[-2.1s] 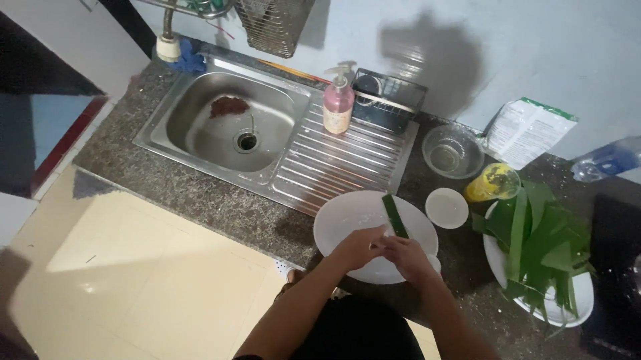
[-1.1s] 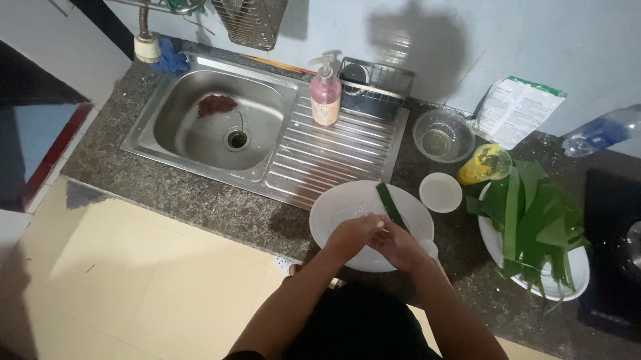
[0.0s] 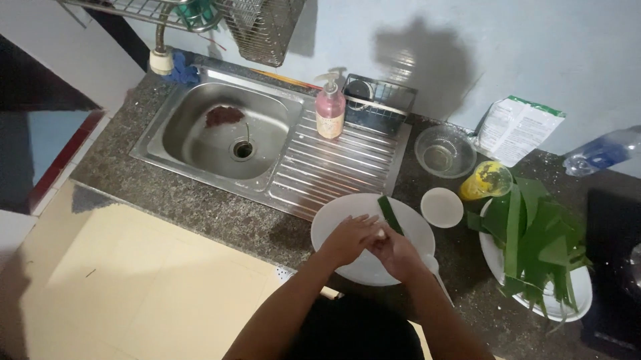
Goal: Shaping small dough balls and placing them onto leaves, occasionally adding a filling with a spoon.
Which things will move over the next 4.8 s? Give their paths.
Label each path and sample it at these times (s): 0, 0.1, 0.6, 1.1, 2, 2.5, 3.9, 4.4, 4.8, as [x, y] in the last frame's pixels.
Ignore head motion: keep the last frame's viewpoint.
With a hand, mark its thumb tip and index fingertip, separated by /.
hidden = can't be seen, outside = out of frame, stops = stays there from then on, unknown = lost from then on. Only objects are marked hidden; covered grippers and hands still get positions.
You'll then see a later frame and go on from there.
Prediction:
small white dough ball: [380, 234] [380, 234] hidden hidden [365, 237] hidden hidden hidden hidden
left hand: [376, 235]/[382, 225] [373, 234]/[383, 224] [367, 225]/[365, 215] [356, 210]/[375, 215] [367, 225]/[376, 223] [347, 209]/[363, 232] [396, 232]/[396, 212] [355, 219]/[361, 221] [389, 245]/[387, 224]
right hand: [383, 219]/[372, 227] [385, 223]/[371, 227] [390, 220]/[383, 228] [359, 238]/[359, 225] [420, 221]/[391, 208] [421, 224]/[402, 215] [396, 222]/[376, 231] [387, 218]/[370, 245] [366, 222]/[373, 225]

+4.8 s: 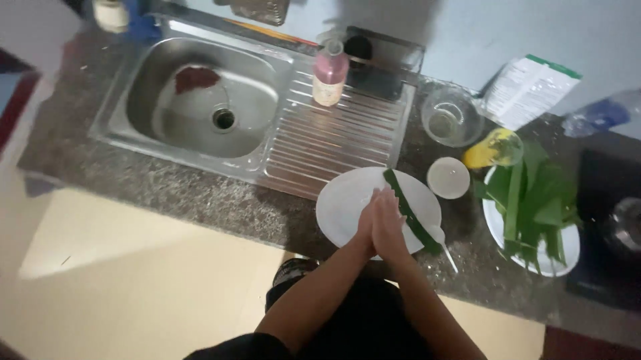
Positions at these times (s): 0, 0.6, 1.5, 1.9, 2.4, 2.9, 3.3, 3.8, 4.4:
left hand: [405, 221]/[401, 199] [346, 171]/[353, 190] [366, 222]/[362, 206] [365, 230]/[358, 211] [359, 231]/[357, 210] [357, 231]/[357, 211] [347, 225]/[353, 214] [351, 223]/[355, 210] [387, 216]/[387, 196]
right hand: [378, 197]/[383, 198] [439, 204]/[431, 191] [383, 213]/[388, 208] [377, 217]/[381, 212] [381, 204]/[387, 203] [368, 218]/[374, 214] [361, 216]/[376, 206] [369, 208]/[378, 212] [390, 199]/[387, 211]

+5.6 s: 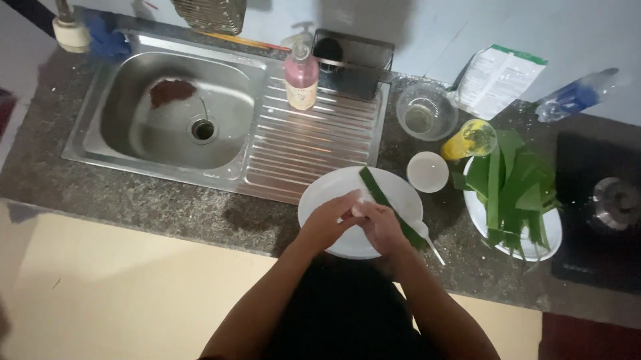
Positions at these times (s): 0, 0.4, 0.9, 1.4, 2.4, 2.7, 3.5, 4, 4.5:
small white dough ball: [358, 209] [357, 210] [361, 212] [362, 216] [378, 223] [375, 225] hidden hidden hidden
left hand: [360, 218]/[359, 193] [356, 220]/[355, 200] [356, 216]/[362, 199] [361, 219]/[367, 202] [375, 228]/[381, 210] [378, 228]/[382, 210] [354, 202]/[363, 220] [368, 208]/[363, 207] [395, 217]/[395, 205]
right hand: [354, 201]/[349, 210] [352, 205]/[347, 209] [366, 199]/[356, 210] [363, 207]/[357, 218] [386, 198]/[368, 206] [380, 200]/[379, 210] [353, 228]/[354, 204] [386, 215]/[373, 202] [373, 241]/[360, 209]

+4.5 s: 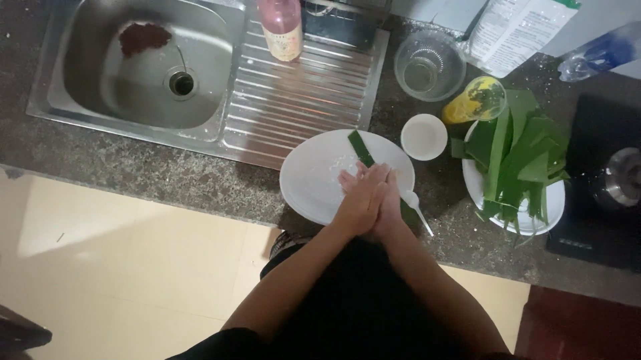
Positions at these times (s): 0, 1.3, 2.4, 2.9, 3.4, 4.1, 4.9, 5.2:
small white dough ball: hidden hidden hidden [363, 195] [349, 199] [347, 167] [336, 182] [349, 195]
left hand: [379, 188]/[382, 174] [333, 187]/[332, 165] [327, 170]/[333, 192] [337, 192]/[339, 185] [324, 223]/[319, 189] [320, 220]/[318, 187] [321, 220]/[319, 187] [322, 198]/[316, 173]
right hand: [357, 210]/[346, 176] [368, 179]/[349, 205] [340, 217]/[342, 201] [360, 201]/[366, 192] [345, 202]/[353, 191] [346, 173]/[349, 165] [335, 184]/[337, 178] [344, 201]/[352, 192]

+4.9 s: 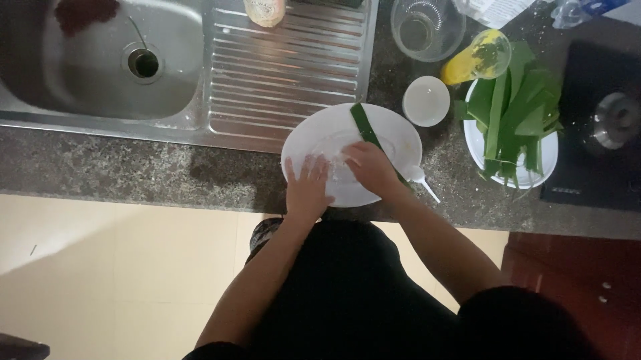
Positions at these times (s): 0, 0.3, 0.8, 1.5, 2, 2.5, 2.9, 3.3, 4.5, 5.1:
small white dough ball: [345, 156] [358, 168] [350, 163] [353, 158] [359, 144] [346, 147] [352, 163] [352, 165] [367, 159] [358, 157]
left hand: [334, 197]/[327, 164] [334, 175]/[323, 150] [340, 192]/[330, 168] [350, 179]/[341, 156] [321, 179]/[323, 155] [321, 177]/[321, 155] [357, 177]/[351, 144] [357, 172]/[357, 150] [363, 172]/[369, 156] [351, 169]/[359, 151]
right hand: [344, 158]/[344, 152] [354, 175]/[361, 165] [350, 171]/[354, 159] [355, 166]/[359, 156] [330, 159]/[359, 136] [344, 151]/[352, 132] [357, 150]/[351, 145] [356, 151]/[349, 148] [364, 156]/[358, 144] [359, 154]/[350, 142]

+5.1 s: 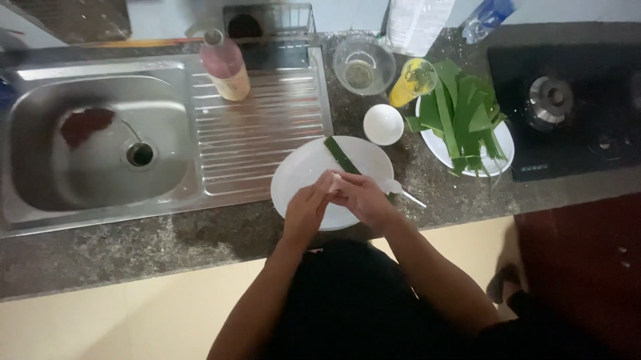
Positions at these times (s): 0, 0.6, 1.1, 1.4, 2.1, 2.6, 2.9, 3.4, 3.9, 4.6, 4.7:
small white dough ball: [335, 182] [342, 207] [349, 179] [329, 171] [330, 186] [328, 185] [328, 185] [326, 187] [339, 185] [363, 202] [362, 203]
left hand: [332, 193]/[334, 177] [343, 212]/[344, 195] [332, 212]/[327, 199] [337, 214]/[330, 196] [325, 208]/[316, 194] [323, 208]/[316, 196] [325, 208]/[316, 194] [325, 209]/[317, 195] [341, 196]/[332, 177] [363, 210]/[364, 196] [362, 210]/[362, 195]
right hand: [334, 179]/[325, 171] [335, 211]/[331, 215] [345, 176]/[346, 170] [330, 174]/[331, 171] [332, 201]/[329, 185] [327, 195]/[323, 176] [328, 191]/[325, 178] [329, 189]/[329, 185] [343, 173]/[339, 173] [366, 207]/[359, 194] [365, 207]/[358, 195]

